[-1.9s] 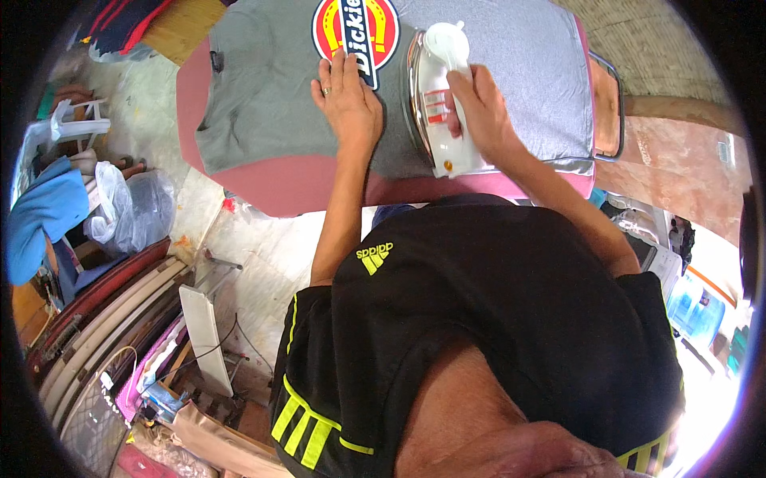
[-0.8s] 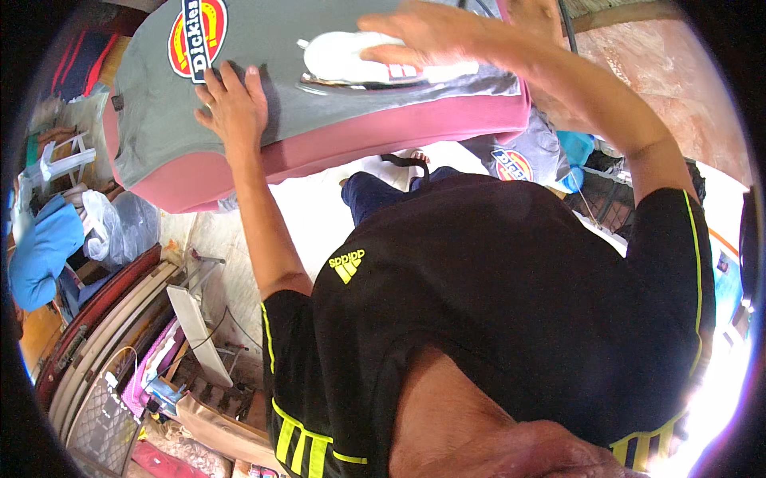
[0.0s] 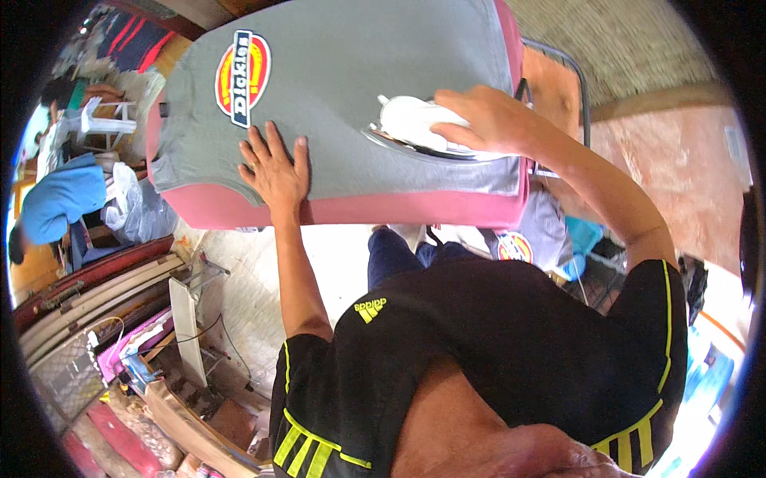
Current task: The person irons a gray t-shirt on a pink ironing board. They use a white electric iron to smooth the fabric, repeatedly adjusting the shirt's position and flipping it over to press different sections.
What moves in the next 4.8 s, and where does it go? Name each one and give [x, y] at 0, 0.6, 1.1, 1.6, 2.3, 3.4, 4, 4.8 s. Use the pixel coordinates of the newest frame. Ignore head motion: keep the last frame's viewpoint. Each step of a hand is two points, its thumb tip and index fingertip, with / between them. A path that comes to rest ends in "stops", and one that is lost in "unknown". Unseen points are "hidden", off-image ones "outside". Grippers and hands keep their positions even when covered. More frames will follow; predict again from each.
white electric iron: [437, 129] [356, 12] [496, 22] [494, 80] [483, 100] [419, 172] [557, 158] [575, 121]
left hand: [303, 140]/[268, 125] [318, 136]/[280, 113] [497, 225]/[519, 186] [499, 221]/[519, 191] [502, 220]/[516, 200] [310, 145]/[278, 124] [461, 103]/[471, 91] [502, 94]/[508, 89]
right hand: [439, 132]/[444, 113] outside outside [492, 67]/[501, 52] [476, 70]/[488, 63] [414, 175]/[417, 150] [569, 140]/[567, 133] [537, 92]/[534, 81]

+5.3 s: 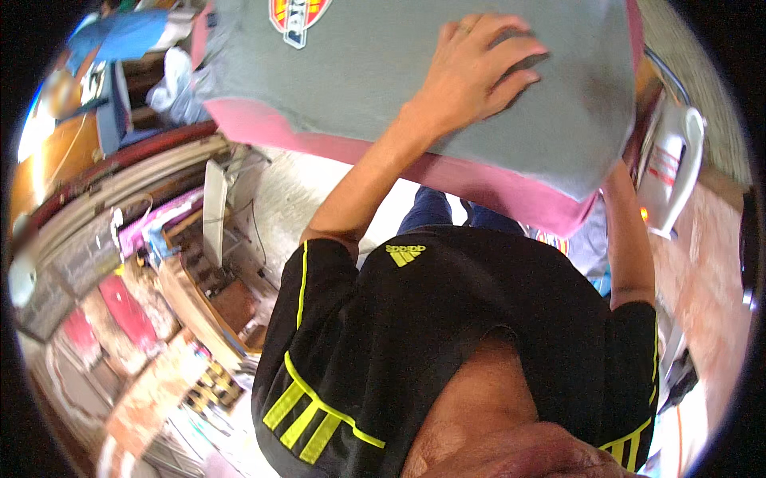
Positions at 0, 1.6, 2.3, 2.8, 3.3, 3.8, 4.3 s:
gray Dickies t-shirt: [407, 60] [418, 41] [394, 57] [414, 70] [385, 57] [380, 49] [380, 50]
left hand: [530, 85]/[538, 58] [206, 106]/[205, 100] [227, 125]/[223, 114] [233, 13]/[221, 10] [224, 10]/[226, 8] [218, 17]/[220, 15] [218, 21]/[217, 13]
right hand: [564, 132]/[559, 103] [597, 248]/[602, 225] [529, 245]/[539, 224] outside outside outside outside

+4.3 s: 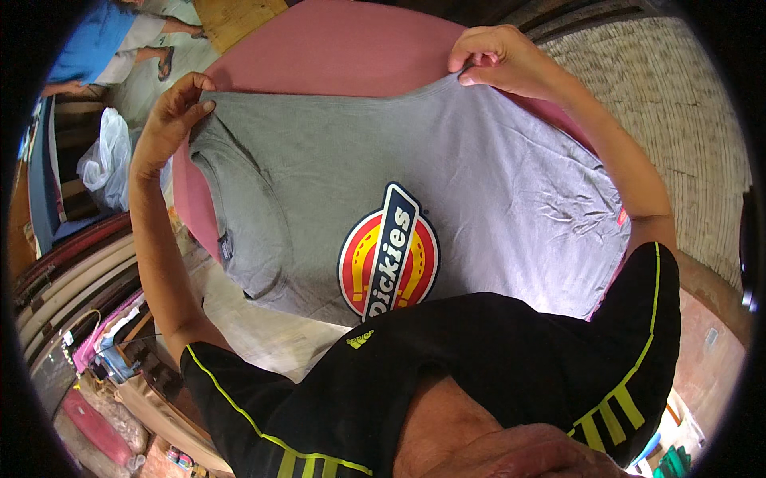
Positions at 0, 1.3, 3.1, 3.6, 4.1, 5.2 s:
white electric iron: [637, 278] [637, 278] [618, 234] [614, 231] [604, 263] [603, 271]
gray Dickies t-shirt: [425, 191] [470, 209] [460, 206] stops
left hand: [213, 106]/[214, 91] [470, 131]/[476, 90] [584, 149]/[598, 128] [587, 154]/[599, 130] [586, 145]/[599, 124] [591, 149]/[595, 127]
right hand: [463, 80]/[457, 67] [634, 167]/[635, 165] [637, 201]/[642, 205] [630, 212]/[639, 207] [619, 244]/[634, 228] [624, 242]/[636, 236]

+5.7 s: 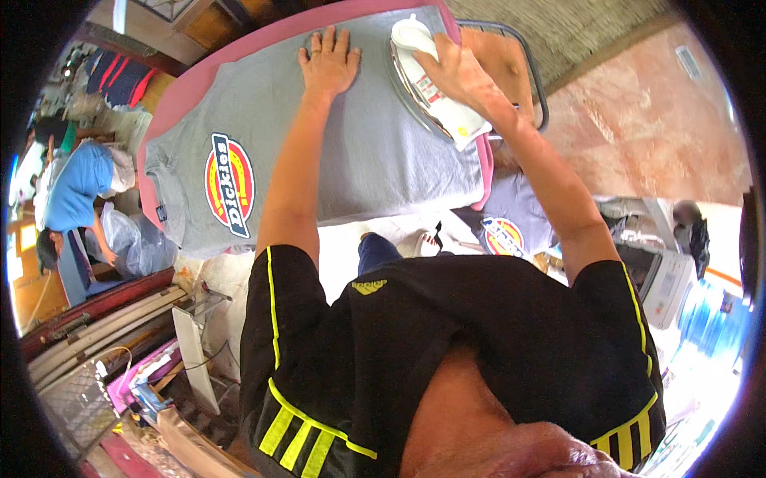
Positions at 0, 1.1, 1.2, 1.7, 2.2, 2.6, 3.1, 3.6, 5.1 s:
white electric iron: [433, 86] [274, 42] [282, 41] [404, 8] [357, 33] [380, 28] [424, 3] [279, 49] [171, 138]
left hand: [355, 49]/[343, 30] [226, 67]/[225, 63] [231, 71]/[224, 63] [262, 74]/[229, 70] [256, 75]/[227, 69] [255, 76]/[225, 70] [253, 78]/[224, 72] [219, 91]/[208, 81] [158, 161]/[154, 164]
right hand: [415, 52]/[431, 46] [251, 32]/[267, 22] [251, 34]/[267, 24] outside [331, 26]/[341, 19] [366, 22]/[373, 14] outside [240, 41]/[259, 31] [141, 141]/[152, 123]

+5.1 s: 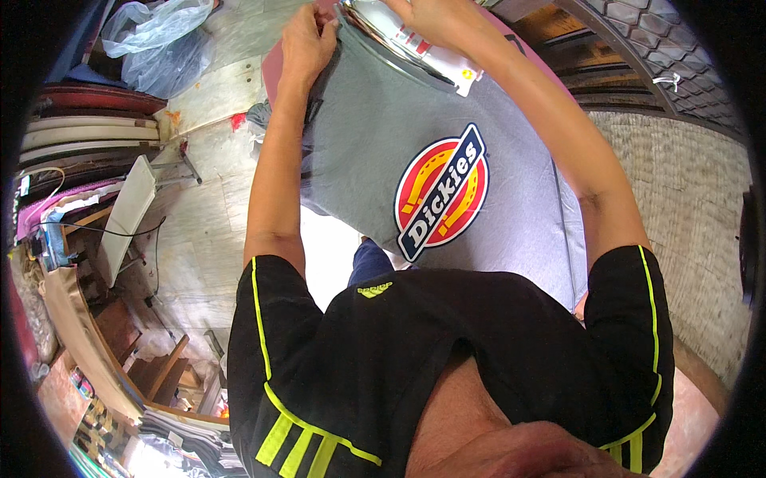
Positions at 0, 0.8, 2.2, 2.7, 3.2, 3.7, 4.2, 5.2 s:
white electric iron: [413, 45] [403, 41] [541, 146] [551, 179] [565, 149] [580, 211] [562, 225] [574, 251]
left hand: [331, 22]/[320, 17] [327, 24]/[316, 22] [528, 254]/[543, 225] [515, 257]/[527, 246] [519, 261]/[538, 241] [564, 306]/[584, 293] [539, 304]/[545, 291] [509, 209]/[500, 174]
right hand: outside outside [540, 112]/[548, 106] [555, 160]/[562, 148] [569, 92]/[573, 90] [591, 183]/[592, 170] [566, 202]/[568, 182] [577, 243]/[582, 226]

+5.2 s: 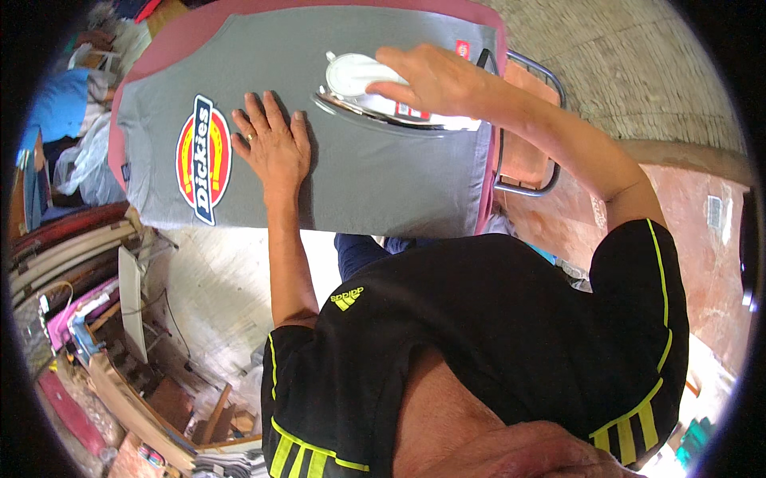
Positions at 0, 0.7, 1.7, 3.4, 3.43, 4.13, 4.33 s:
white electric iron: [395, 98] [366, 28] [149, 79] [419, 52] [423, 52] [542, 166] [545, 145]
gray Dickies t-shirt: [317, 131] [317, 131] [281, 118] [305, 127] stops
left hand: [301, 116]/[265, 96] [309, 113]/[276, 91] [135, 105]/[135, 112] [374, 164]/[365, 116] [375, 164]/[363, 112] [418, 173]/[426, 138] [425, 178]/[431, 145]
right hand: [372, 84]/[387, 65] [342, 1]/outside [128, 76]/[138, 55] [402, 5]/[424, 4] outside [565, 137]/[561, 140] [565, 119]/[560, 123]

